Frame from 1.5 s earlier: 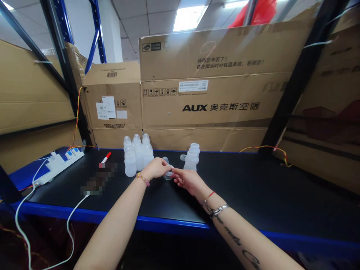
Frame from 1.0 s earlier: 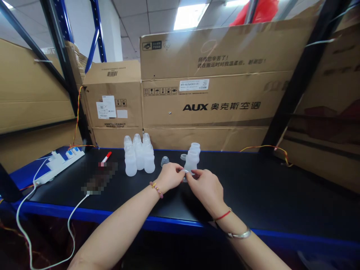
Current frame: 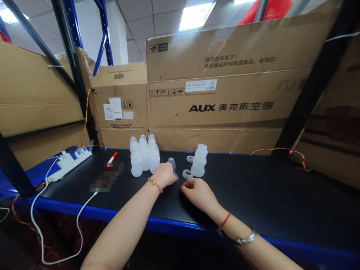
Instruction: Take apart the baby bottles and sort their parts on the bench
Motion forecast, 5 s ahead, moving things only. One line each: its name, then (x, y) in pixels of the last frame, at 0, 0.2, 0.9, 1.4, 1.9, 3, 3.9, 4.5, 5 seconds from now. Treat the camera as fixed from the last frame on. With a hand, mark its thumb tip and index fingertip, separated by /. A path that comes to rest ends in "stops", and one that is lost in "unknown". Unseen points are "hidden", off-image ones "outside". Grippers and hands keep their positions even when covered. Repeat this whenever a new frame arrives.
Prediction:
frosted baby bottle body: (155, 162) (155, 162) (156, 163) (158, 158) (183, 179) (184, 182) (183, 189) (188, 184) (192, 183)
clear dome bottle cap: (154, 148) (154, 148) (154, 146) (155, 144) (177, 155) (182, 156) (171, 160) (162, 152) hidden
translucent bottle screw ring: hidden hidden hidden hidden (179, 162) (182, 163) (173, 174) (184, 167) (188, 165)
clear silicone nipple: hidden hidden hidden hidden hidden hidden (170, 167) (181, 159) (187, 158)
left hand: (176, 178)/(174, 173) (171, 175)/(171, 173) (159, 150)/(154, 142) (162, 142)/(156, 138) (189, 155)/(185, 155) (188, 156)/(188, 153) (175, 142)/(170, 149) (167, 146)/(162, 144) unknown
right hand: (184, 188)/(181, 191) (183, 188)/(181, 190) (179, 188)/(177, 188) (169, 183)/(175, 175) (170, 179)/(176, 172) (174, 178)/(176, 177) (176, 189)/(178, 186) (181, 182)/(183, 182) (183, 180)/(186, 180)

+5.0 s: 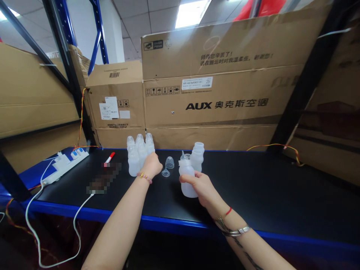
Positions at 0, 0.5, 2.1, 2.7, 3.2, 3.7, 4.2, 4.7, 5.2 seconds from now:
clear dome bottle cap: (169, 163) (169, 163) (161, 158) stops

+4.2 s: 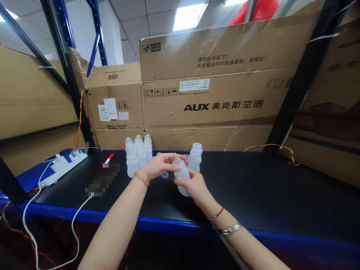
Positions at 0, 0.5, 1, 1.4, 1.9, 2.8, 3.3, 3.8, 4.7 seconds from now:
frosted baby bottle body: (183, 180) (182, 178) (181, 178) (183, 178) (184, 178) hidden hidden (209, 169) (209, 170)
translucent bottle screw ring: (179, 164) (179, 164) (179, 163) (183, 163) (185, 161) (171, 153) (170, 152) (171, 152) (182, 167)
clear silicone nipple: (178, 158) (179, 160) (179, 159) (183, 158) (185, 157) (169, 149) (169, 149) (169, 149) (182, 168)
left hand: (184, 170)/(188, 160) (191, 168)/(185, 161) (191, 167)/(185, 161) (190, 169)/(189, 157) (191, 171)/(190, 158) (183, 151)/(176, 151) (182, 151)/(175, 150) (182, 151)/(175, 150) (189, 165)/(188, 162)

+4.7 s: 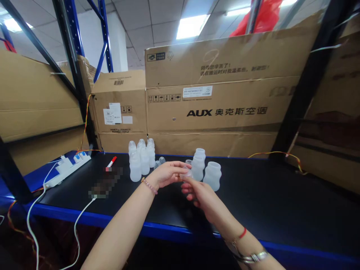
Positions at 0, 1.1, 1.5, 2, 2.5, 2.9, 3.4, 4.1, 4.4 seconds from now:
translucent bottle screw ring: (185, 173) (175, 173) (174, 176) (174, 178) (171, 177) (172, 171) (173, 175) (167, 167) (165, 166)
clear silicone nipple: (184, 173) (176, 174) (175, 176) (175, 179) (172, 179) (172, 172) (174, 176) (177, 173) (179, 170)
left hand: (192, 171)/(191, 167) (180, 174)/(181, 167) (178, 178)/(181, 174) (177, 177)/(178, 178) (173, 179)/(175, 176) (172, 173)/(176, 171) (173, 177)/(175, 173) (171, 166)/(174, 166) (170, 157)/(176, 164)

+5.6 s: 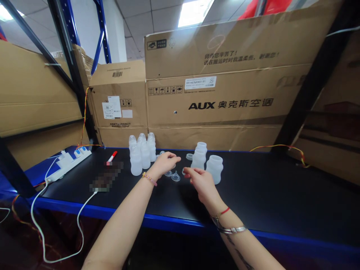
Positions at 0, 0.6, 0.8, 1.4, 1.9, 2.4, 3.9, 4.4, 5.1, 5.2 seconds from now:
translucent bottle screw ring: (172, 163) (194, 175) (195, 175) (194, 180) (190, 178) hidden hidden hidden hidden hidden
frosted baby bottle body: (136, 164) (136, 164) (136, 164) (136, 164) (136, 164) (136, 165) (183, 180) (184, 177) (196, 172) (195, 173)
clear dome bottle cap: (134, 147) (134, 147) (134, 147) (134, 147) (134, 147) (134, 147) (174, 153) (174, 153) (157, 145) (159, 146)
screw ring with nipple: hidden hidden hidden hidden hidden hidden (179, 160) (179, 160) (197, 157) (196, 157)
left hand: (179, 158)/(178, 158) (196, 179)/(198, 175) (197, 179)/(198, 177) (194, 176)/(197, 176) (150, 143)/(148, 136) (137, 151)/(132, 142) (182, 148)/(177, 147) (180, 150)/(176, 146) (160, 142)/(157, 139) (164, 145)/(160, 140)
right hand: (183, 167)/(183, 172) (199, 166)/(200, 171) (198, 167)/(199, 171) (197, 166)/(198, 171) (186, 166)/(188, 171) (175, 167)/(176, 169) (174, 179)/(177, 175) (175, 182)/(176, 174) (186, 174)/(189, 166) (186, 175)/(189, 166)

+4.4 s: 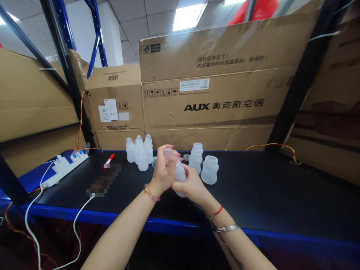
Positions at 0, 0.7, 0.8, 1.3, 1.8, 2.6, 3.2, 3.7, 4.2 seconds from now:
frosted baby bottle body: (180, 178) (191, 173) (191, 174) (188, 174) (187, 174) (185, 175) (182, 176) (181, 176) (183, 178)
clear dome bottle cap: (169, 155) (153, 148) (155, 148) hidden hidden hidden hidden (150, 167) (150, 167)
screw ring with nipple: (175, 162) (193, 158) (191, 158) (187, 159) (185, 159) (181, 161) (178, 163) (175, 164) (178, 163)
left hand: (175, 151)/(172, 148) (156, 145)/(154, 141) (160, 147)/(156, 142) (156, 170)/(157, 164) (156, 170)/(155, 165) (156, 165)/(151, 157) (185, 170)/(187, 161) (190, 167)/(174, 164) (184, 169)/(185, 155)
right hand: (171, 183)/(172, 175) (182, 176)/(185, 167) (183, 176)/(185, 167) (180, 177)/(183, 170) (178, 177)/(181, 171) (177, 179)/(179, 171) (175, 181)/(174, 170) (173, 182)/(173, 175) (174, 180)/(174, 172)

